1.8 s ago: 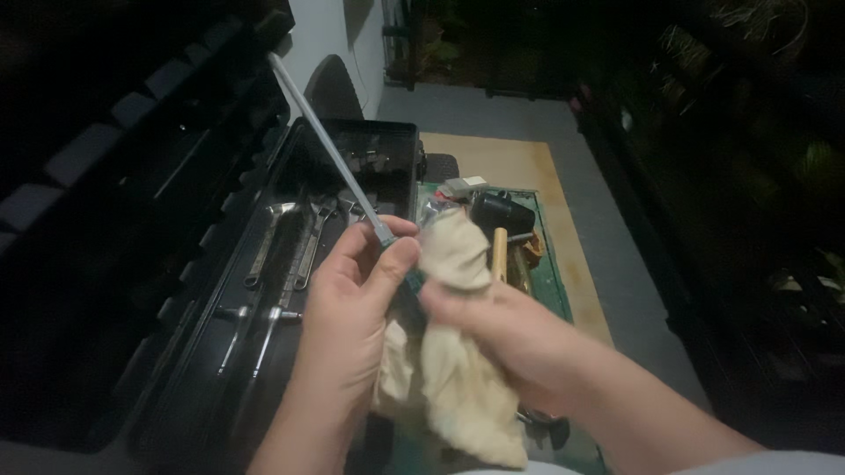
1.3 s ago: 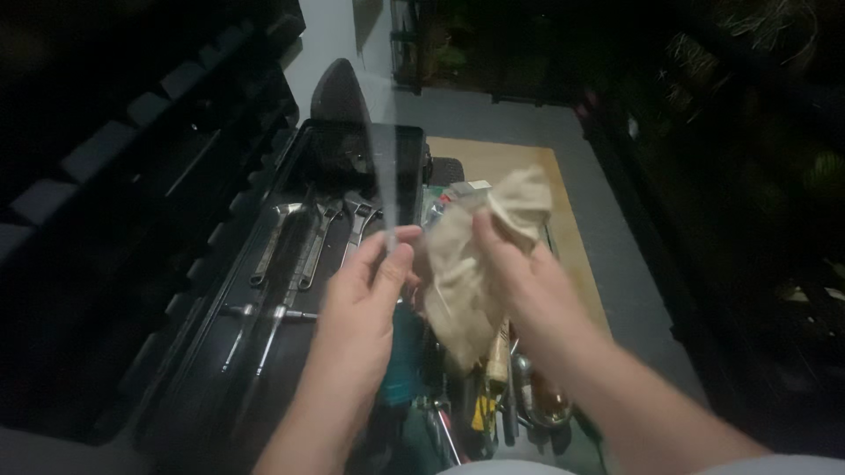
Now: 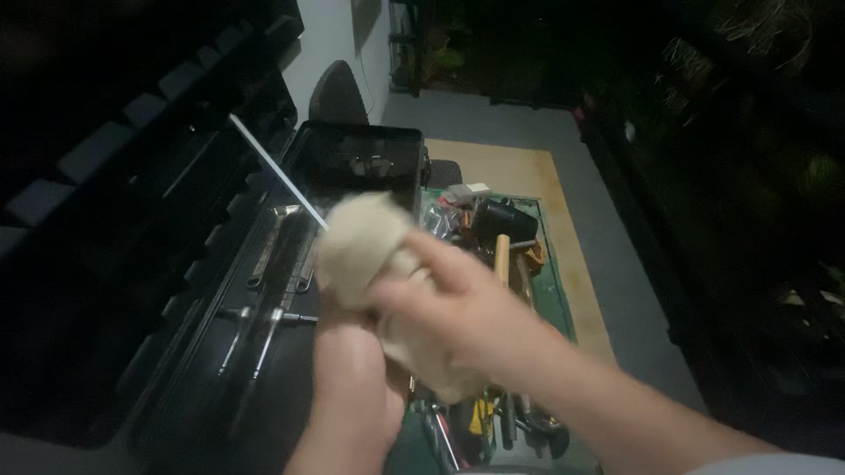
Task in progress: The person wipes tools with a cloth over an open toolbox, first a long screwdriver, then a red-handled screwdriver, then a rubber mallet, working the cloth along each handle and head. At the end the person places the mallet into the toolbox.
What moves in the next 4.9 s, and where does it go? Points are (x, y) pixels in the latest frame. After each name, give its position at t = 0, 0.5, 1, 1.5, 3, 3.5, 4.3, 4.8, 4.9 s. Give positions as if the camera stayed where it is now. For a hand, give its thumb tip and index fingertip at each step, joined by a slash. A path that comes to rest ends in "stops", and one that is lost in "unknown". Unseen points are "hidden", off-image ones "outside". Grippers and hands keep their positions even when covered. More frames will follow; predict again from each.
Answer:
beige cloth: (383, 270) (448, 260) (393, 256) (465, 251) (405, 265) (383, 279) (389, 303) (377, 315) (388, 308)
teal-handled long screwdriver: (323, 226) (345, 243) (342, 221) (383, 263) (342, 233) (330, 246) (330, 227) (304, 238) (327, 237)
left hand: (335, 262)/(381, 250) (350, 239)/(372, 212) (342, 233)/(378, 203) (369, 259)/(408, 253) (349, 248)/(375, 209) (323, 254)/(364, 248) (313, 251)/(368, 226) (291, 246)/(345, 234) (299, 250)/(358, 224)
right hand: (373, 279)/(355, 229) (457, 190)/(444, 221) (380, 312)/(383, 244) (466, 197)/(434, 218) (394, 264)/(358, 277) (367, 306)/(345, 299) (377, 311)/(357, 248) (384, 330)/(353, 274) (378, 334)/(357, 262)

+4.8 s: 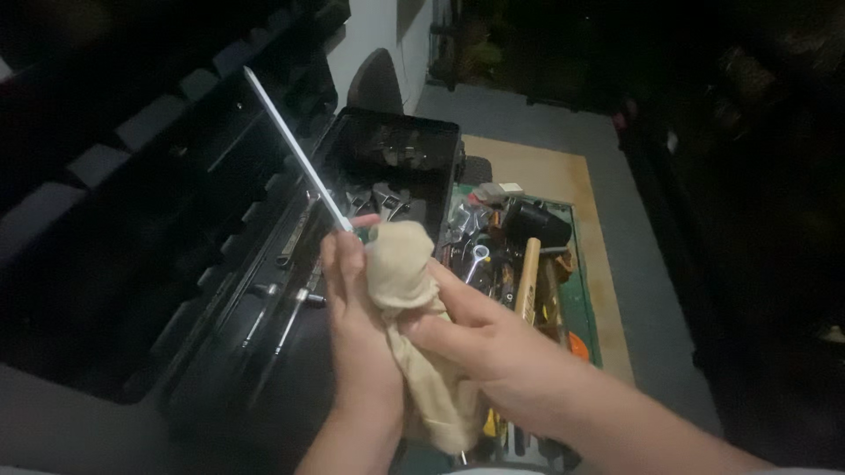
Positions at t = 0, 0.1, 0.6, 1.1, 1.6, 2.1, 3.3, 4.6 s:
beige cloth: (412, 310) (424, 304) (468, 344) (482, 310) (497, 305) (480, 316) (478, 331) (614, 216)
teal-handled long screwdriver: (347, 227) (371, 229) (443, 218) (471, 193) (501, 198) (483, 196) (392, 225) (376, 294)
left hand: (338, 234)/(384, 227) (345, 239)/(399, 218) (454, 241)/(462, 220) (444, 262)/(442, 224) (455, 304)/(462, 276) (441, 260)/(470, 279) (374, 228)/(391, 199) (369, 274)/(353, 275)
right hand: (420, 326)/(390, 267) (414, 329)/(394, 256) (454, 277)/(429, 285) (478, 216)/(446, 253) (496, 217)/(458, 260) (476, 222)/(451, 258) (449, 271)/(430, 291) (662, 176)/(627, 183)

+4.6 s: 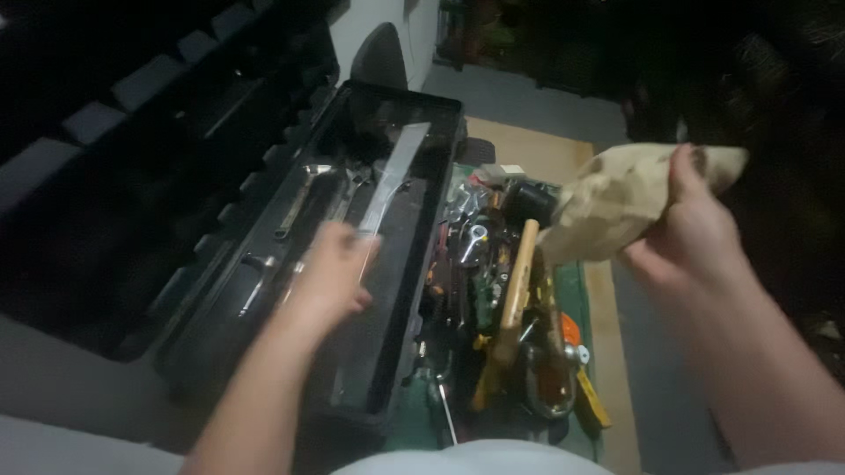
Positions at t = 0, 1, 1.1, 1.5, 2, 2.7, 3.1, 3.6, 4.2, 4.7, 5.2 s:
beige cloth: (623, 195) (553, 265) (550, 266) (551, 268) (552, 274) (633, 260) (633, 272) (613, 282) (467, 270) (562, 200) (533, 215)
teal-handled long screwdriver: (368, 227) (325, 301) (325, 306) (326, 315) (328, 317) (337, 318) stops
black and orange screwdriver: (441, 257) (441, 257) (441, 257) (441, 257) (441, 257) (441, 257) (445, 253) (450, 248) (456, 242) (534, 246) (527, 250)
left hand: (372, 245)/(355, 246) (310, 331)/(283, 314) (313, 340)/(289, 325) (315, 349)/(297, 334) (319, 351)/(296, 332) (348, 228)/(331, 232) (480, 269)/(473, 258) (466, 275)/(466, 257) (448, 245)/(433, 237) (521, 274)/(521, 293) (519, 268)/(527, 302)
right hand: (676, 154)/(639, 162) (587, 208)/(553, 218) (585, 208)/(554, 221) (586, 211)/(554, 224) (585, 213)/(554, 226) (673, 220)/(656, 224) (676, 230)/(662, 235) (653, 235)/(621, 240) (501, 208)/(460, 224) (601, 140)/(568, 150) (564, 163)/(534, 175)

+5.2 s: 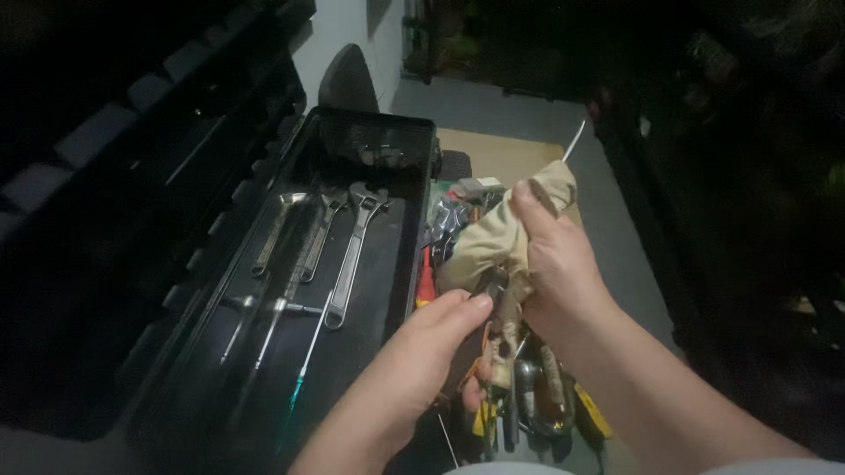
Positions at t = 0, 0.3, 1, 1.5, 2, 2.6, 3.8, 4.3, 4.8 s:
beige cloth: (502, 237) (631, 166) (604, 189) (522, 213) (588, 168) (530, 201) (468, 321) (509, 325) (487, 268)
black and orange screwdriver: (499, 274) (557, 277) (541, 274) (513, 259) (551, 228) (437, 184) (373, 213) (434, 204) (410, 186)
left hand: (491, 297)/(504, 330) (519, 315)/(535, 350) (508, 303)/(519, 343) (495, 276)/(518, 315) (520, 257)/(533, 299) (436, 221)/(457, 234) (390, 185)/(431, 177) (452, 216)/(483, 219) (425, 205)/(460, 179)
right hand: (526, 183)/(498, 197) (705, 97)/(657, 119) (644, 136)/(603, 151) (594, 148)/(537, 181) (643, 122)/(600, 144) (502, 173)/(482, 171) (435, 319)/(408, 314) (492, 214)/(449, 219) (454, 239)/(441, 221)

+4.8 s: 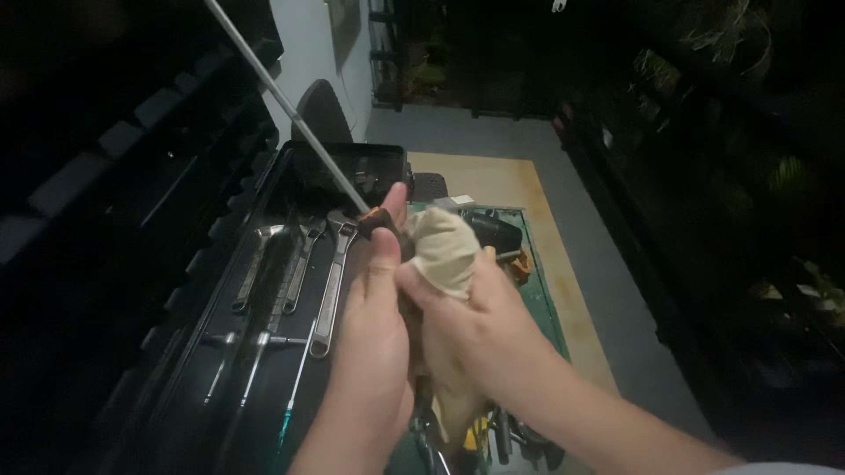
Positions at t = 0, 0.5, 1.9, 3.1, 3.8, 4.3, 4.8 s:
beige cloth: (445, 284) (513, 319) (423, 305) (629, 170) (581, 169) (502, 224) (635, 150)
black and orange screwdriver: (368, 212) (350, 226) (369, 217) (526, 312) (518, 276) (463, 273) (537, 293)
left hand: (380, 230)/(415, 202) (362, 241)/(405, 233) (381, 231)/(381, 190) (532, 346)/(528, 373) (523, 311)/(528, 329) (457, 266)/(466, 296) (534, 315)/(522, 343)
right hand: (409, 260)/(400, 243) (426, 293)/(439, 245) (410, 246)/(385, 220) (662, 112)/(620, 137) (612, 151)/(583, 143) (516, 184)/(485, 201) (648, 108)/(620, 108)

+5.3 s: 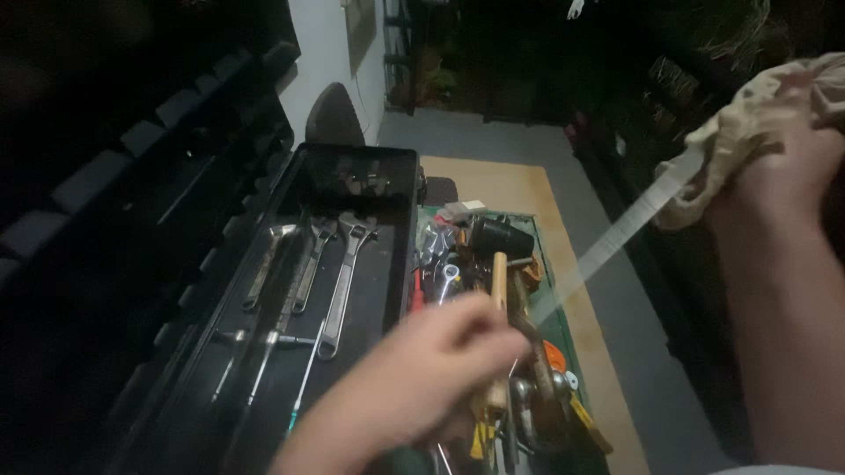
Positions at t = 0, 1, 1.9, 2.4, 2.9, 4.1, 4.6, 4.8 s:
beige cloth: (746, 129) (480, 327) (468, 302) (496, 334) (478, 301) (675, 147) (489, 269) (599, 181)
black and orange screwdriver: (535, 321) (403, 239) (362, 226) (371, 231) (377, 230) (502, 268) (473, 256) (503, 285)
left hand: (512, 335)/(505, 356) (396, 240)/(443, 230) (368, 222)/(400, 212) (389, 223)/(412, 221) (414, 230)/(378, 195) (484, 317)/(478, 303) (471, 291)/(479, 283) (495, 304)/(514, 309)
right hand: (805, 81)/(784, 94) (445, 248)/(422, 280) (446, 321)/(429, 312) (500, 237)/(460, 275) (474, 276)/(435, 283) (747, 111)/(707, 110) (486, 217)/(455, 240) (638, 114)/(602, 129)

